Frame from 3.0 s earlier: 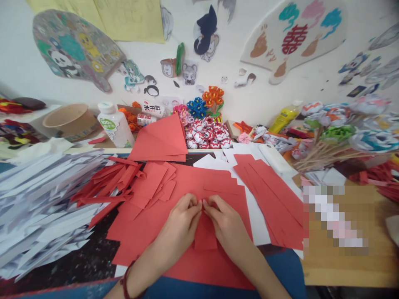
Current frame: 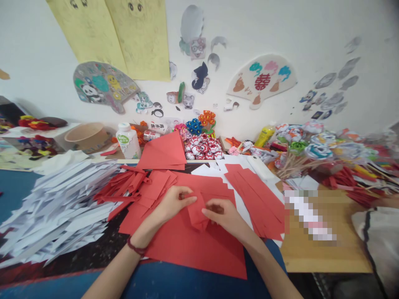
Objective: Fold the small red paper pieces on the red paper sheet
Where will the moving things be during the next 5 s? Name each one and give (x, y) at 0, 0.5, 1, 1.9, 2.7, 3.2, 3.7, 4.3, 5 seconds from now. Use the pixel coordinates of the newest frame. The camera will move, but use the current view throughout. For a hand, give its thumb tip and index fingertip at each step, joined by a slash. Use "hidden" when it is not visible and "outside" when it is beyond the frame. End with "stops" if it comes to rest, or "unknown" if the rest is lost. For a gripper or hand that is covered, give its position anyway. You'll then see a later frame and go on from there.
small red paper piece: (198, 211) (200, 220) (199, 221) (199, 222) (199, 221) (200, 222) (199, 223) (198, 218) (201, 209)
left hand: (198, 198)/(192, 203) (193, 202)/(193, 207) (192, 203)/(193, 208) (194, 207)/(199, 207) (193, 210)/(198, 206) (191, 214)/(199, 203) (188, 220)/(192, 211) (201, 202)/(197, 209) (193, 206)/(191, 208)
right hand: (203, 210)/(206, 215) (204, 200)/(204, 207) (206, 204)/(202, 205) (207, 207)/(197, 204) (210, 212)/(197, 205) (213, 216)/(199, 202) (218, 224)/(205, 207) (206, 206)/(206, 209) (207, 206)/(211, 208)

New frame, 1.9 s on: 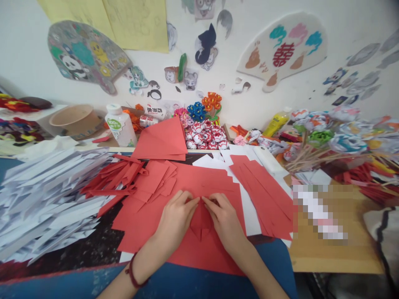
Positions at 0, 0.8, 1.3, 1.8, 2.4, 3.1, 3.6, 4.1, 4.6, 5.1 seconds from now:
small red paper piece: (201, 219) (201, 219) (201, 219) (200, 220) (199, 216) (203, 205) stops
left hand: (195, 203)/(200, 202) (194, 206)/(200, 201) (192, 209)/(200, 198) (188, 216)/(193, 207) (203, 198)/(199, 205) (194, 202)/(192, 204) (193, 199)/(196, 199) (192, 202)/(201, 201) (191, 209)/(198, 207) (188, 211)/(199, 204)
right hand: (210, 204)/(199, 199) (213, 209)/(198, 200) (217, 213)/(201, 197) (221, 222)/(207, 203) (209, 203)/(209, 206) (210, 203)/(214, 205) (211, 199)/(212, 200) (216, 199)/(208, 201) (215, 205)/(213, 210) (218, 209)/(206, 201)

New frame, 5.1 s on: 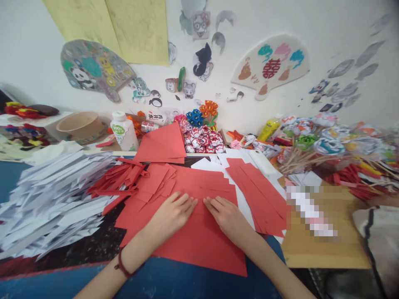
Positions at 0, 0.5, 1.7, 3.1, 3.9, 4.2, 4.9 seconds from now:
left hand: (187, 210)/(197, 203) (190, 203)/(196, 194) (191, 208)/(192, 208) (193, 210)/(189, 215) (184, 209)/(190, 208) (199, 207)/(194, 204) (191, 212)/(195, 213)
right hand: (215, 208)/(204, 201) (220, 205)/(202, 191) (213, 208)/(210, 210) (210, 207)/(214, 211) (216, 210)/(210, 200) (214, 209)/(208, 200) (219, 210)/(207, 208)

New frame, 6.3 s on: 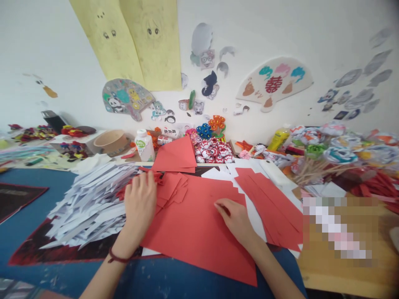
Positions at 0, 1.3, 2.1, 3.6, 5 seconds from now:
small red paper piece: (138, 189) (138, 199) stops
small red paper piece: hidden (211, 214) (214, 215) (217, 216) (225, 211)
left hand: (159, 184)/(157, 177) (201, 221)/(207, 214) (206, 230)/(215, 219) (204, 226)/(217, 214) (212, 208)/(213, 212)
right hand: (220, 204)/(216, 206) (222, 218)/(212, 214) (221, 211)/(217, 215) (228, 231)/(219, 217) (238, 215)/(233, 215)

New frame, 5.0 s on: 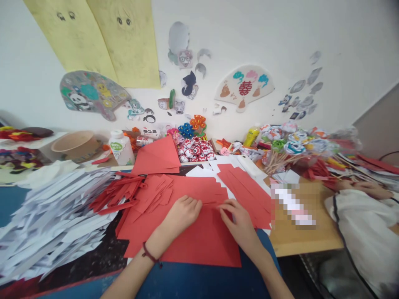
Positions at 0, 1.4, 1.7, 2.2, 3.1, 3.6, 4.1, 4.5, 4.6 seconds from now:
small red paper piece: (210, 206) (192, 215) (192, 221) stops
left hand: (198, 205)/(199, 209) (192, 200)/(190, 205) (188, 202)/(186, 210) (186, 204)/(186, 211) (188, 208)/(194, 203) (188, 209)/(193, 204) (182, 211)/(190, 206) (187, 202)/(181, 209) (190, 203)/(186, 208)
right hand: (221, 208)/(217, 209) (198, 206)/(202, 218) (198, 203)/(202, 211) (200, 203)/(198, 209) (199, 205)/(193, 205) (199, 206)/(192, 205) (202, 213)/(196, 205) (203, 211)/(201, 217) (203, 205)/(203, 212)

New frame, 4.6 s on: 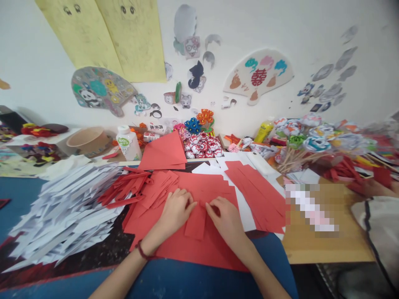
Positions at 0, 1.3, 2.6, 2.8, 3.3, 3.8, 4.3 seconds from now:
left hand: (196, 201)/(191, 206) (195, 202)/(193, 208) (195, 203)/(200, 201) stops
right hand: (209, 203)/(209, 211) (206, 204)/(208, 210) (208, 200)/(204, 205) (206, 202)/(203, 207) (208, 202)/(200, 202) (207, 204)/(200, 207) (212, 207)/(200, 203)

